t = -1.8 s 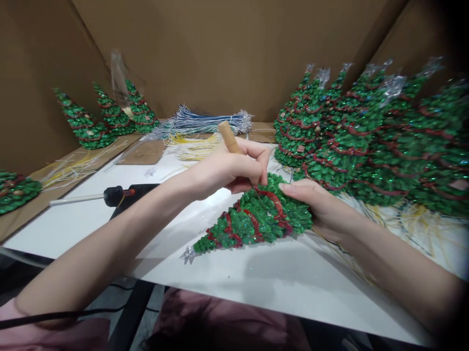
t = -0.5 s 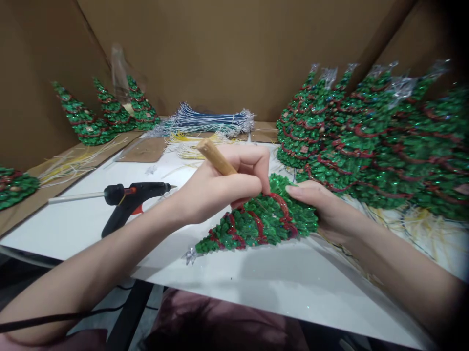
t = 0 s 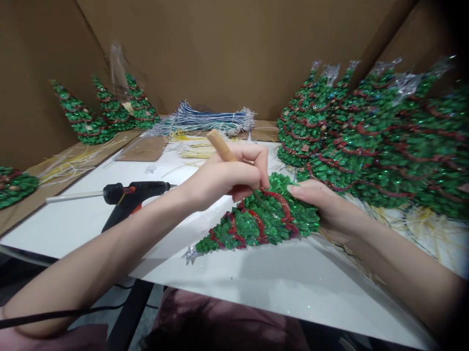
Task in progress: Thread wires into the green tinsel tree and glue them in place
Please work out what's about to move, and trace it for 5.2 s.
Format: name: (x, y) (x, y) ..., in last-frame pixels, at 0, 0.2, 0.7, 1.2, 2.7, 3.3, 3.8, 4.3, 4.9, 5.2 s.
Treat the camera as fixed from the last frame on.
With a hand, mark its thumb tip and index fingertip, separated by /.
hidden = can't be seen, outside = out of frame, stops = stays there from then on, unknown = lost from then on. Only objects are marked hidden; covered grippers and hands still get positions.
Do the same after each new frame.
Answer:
wooden-handled awl: (227, 155) (233, 150) (235, 153) (234, 154) (191, 144) (184, 147) (181, 145) (201, 179) (211, 188) (214, 203)
left hand: (260, 184)/(260, 186) (263, 182)/(262, 183) (261, 182)/(260, 180) (261, 187)/(259, 182) (243, 149)/(255, 174) (230, 148)/(243, 174) (227, 142)/(239, 163) (256, 197)/(247, 191) (264, 203)/(265, 199) (266, 192)/(279, 187)
right hand: (282, 188)/(284, 210) (284, 189)/(285, 211) (283, 187)/(284, 212) (285, 190)/(285, 214) (286, 195)/(285, 216) (289, 195)/(287, 217) (288, 195)/(286, 216) (286, 193)/(287, 214) (288, 198)/(283, 214) (283, 198)/(280, 220)

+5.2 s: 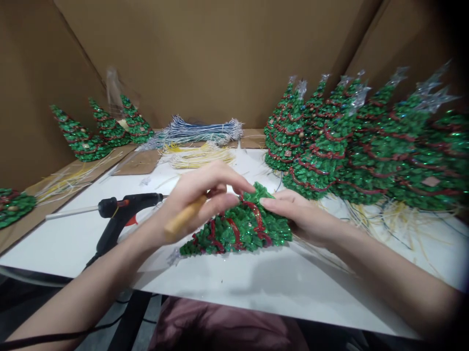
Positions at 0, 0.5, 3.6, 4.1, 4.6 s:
green miniature Christmas tree with red garland and star: (243, 229) (238, 227) (222, 223) (219, 223) (217, 224)
wooden-handled awl: (192, 211) (205, 189) stops
black hot glue gun: (123, 212) (123, 212) hidden (158, 309) (159, 315)
left hand: (239, 198)/(250, 193) (222, 204)/(222, 185) unknown
right hand: (258, 202)/(259, 222) (252, 223)/(255, 235) (232, 251)/(247, 238) (226, 260)/(237, 242) (224, 264)/(245, 247)

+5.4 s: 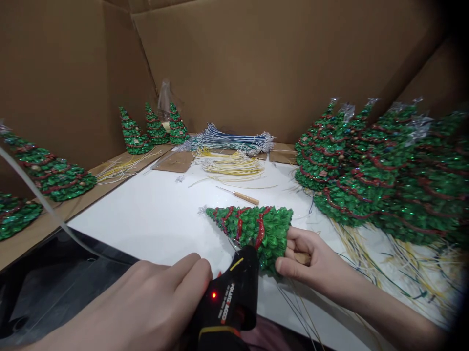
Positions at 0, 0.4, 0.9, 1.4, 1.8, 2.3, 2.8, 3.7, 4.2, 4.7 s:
black hot glue gun: (231, 299) (231, 300) (231, 300) (231, 300) (232, 300) (226, 290) (196, 251) (168, 182) (160, 192) (158, 194)
left hand: (187, 311)/(198, 307) (189, 315)/(195, 309) (187, 314)/(196, 306) (183, 314)/(193, 309) (190, 313)/(196, 310) (183, 315)/(193, 305) (187, 261)/(179, 259) (178, 194)/(171, 185) (168, 199)/(147, 159) (140, 199)/(79, 164)
right hand: (266, 268)/(277, 256) (266, 267)/(273, 256) (265, 269)/(267, 255) (264, 270)/(277, 258) (265, 270)/(280, 259) (266, 268)/(278, 257) (276, 255)/(289, 250) (280, 238)/(280, 242) (281, 239)/(266, 235) (282, 240)/(271, 238)

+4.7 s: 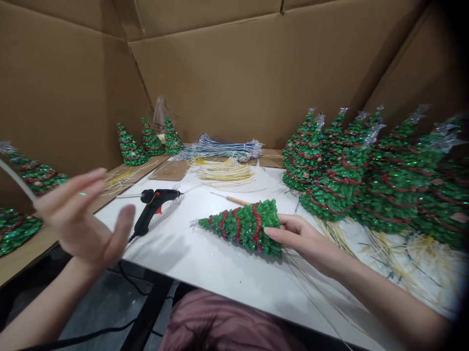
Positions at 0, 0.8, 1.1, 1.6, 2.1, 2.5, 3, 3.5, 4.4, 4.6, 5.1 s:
green miniature Christmas tree with red garland and star: (245, 226) (251, 225) (252, 224) stops
left hand: (140, 206)/(91, 177) (226, 245)/(249, 233) (228, 245)/(249, 232) (226, 245)/(247, 230) (226, 245)/(249, 231) (226, 246)/(250, 231) (224, 245)/(248, 232) (231, 237)/(248, 225) (229, 248)/(249, 245) (231, 248)/(250, 247) (224, 249)/(252, 246)
right hand: (264, 233)/(257, 234) (264, 230)/(249, 228) (265, 232)/(250, 227) (266, 231)/(249, 224) (269, 233)/(252, 226) (273, 232)/(253, 227) (273, 232)/(252, 225) (273, 233)/(257, 229) (272, 231)/(257, 231) (273, 230)/(259, 232) (276, 230)/(264, 233)

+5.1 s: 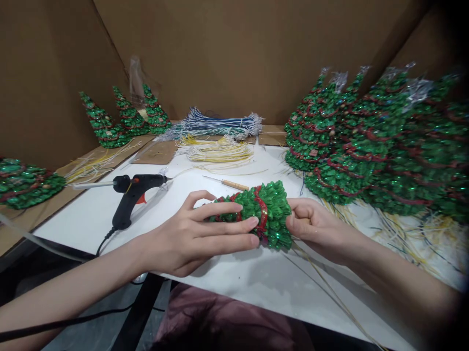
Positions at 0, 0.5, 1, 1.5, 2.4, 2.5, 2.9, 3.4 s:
left hand: (218, 245)/(253, 242) (219, 237)/(250, 224) (250, 219)/(260, 189) (251, 217)/(265, 188) (255, 219)/(265, 187) stops
right hand: (285, 223)/(267, 225) (285, 221)/(267, 226) (284, 223)/(261, 222) (284, 224)/(258, 221) (283, 223)/(258, 219) (285, 223)/(261, 221) (286, 220)/(275, 226) (288, 222)/(258, 216)

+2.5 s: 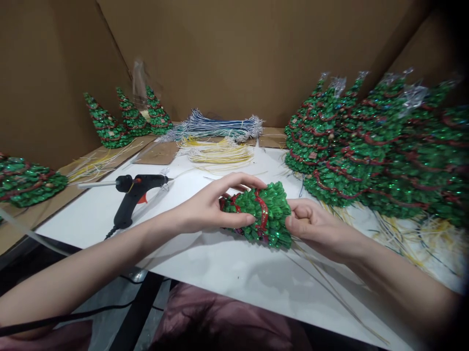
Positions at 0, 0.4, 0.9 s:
right hand: (284, 224)/(260, 222) (285, 221)/(274, 226) (287, 223)/(258, 217)

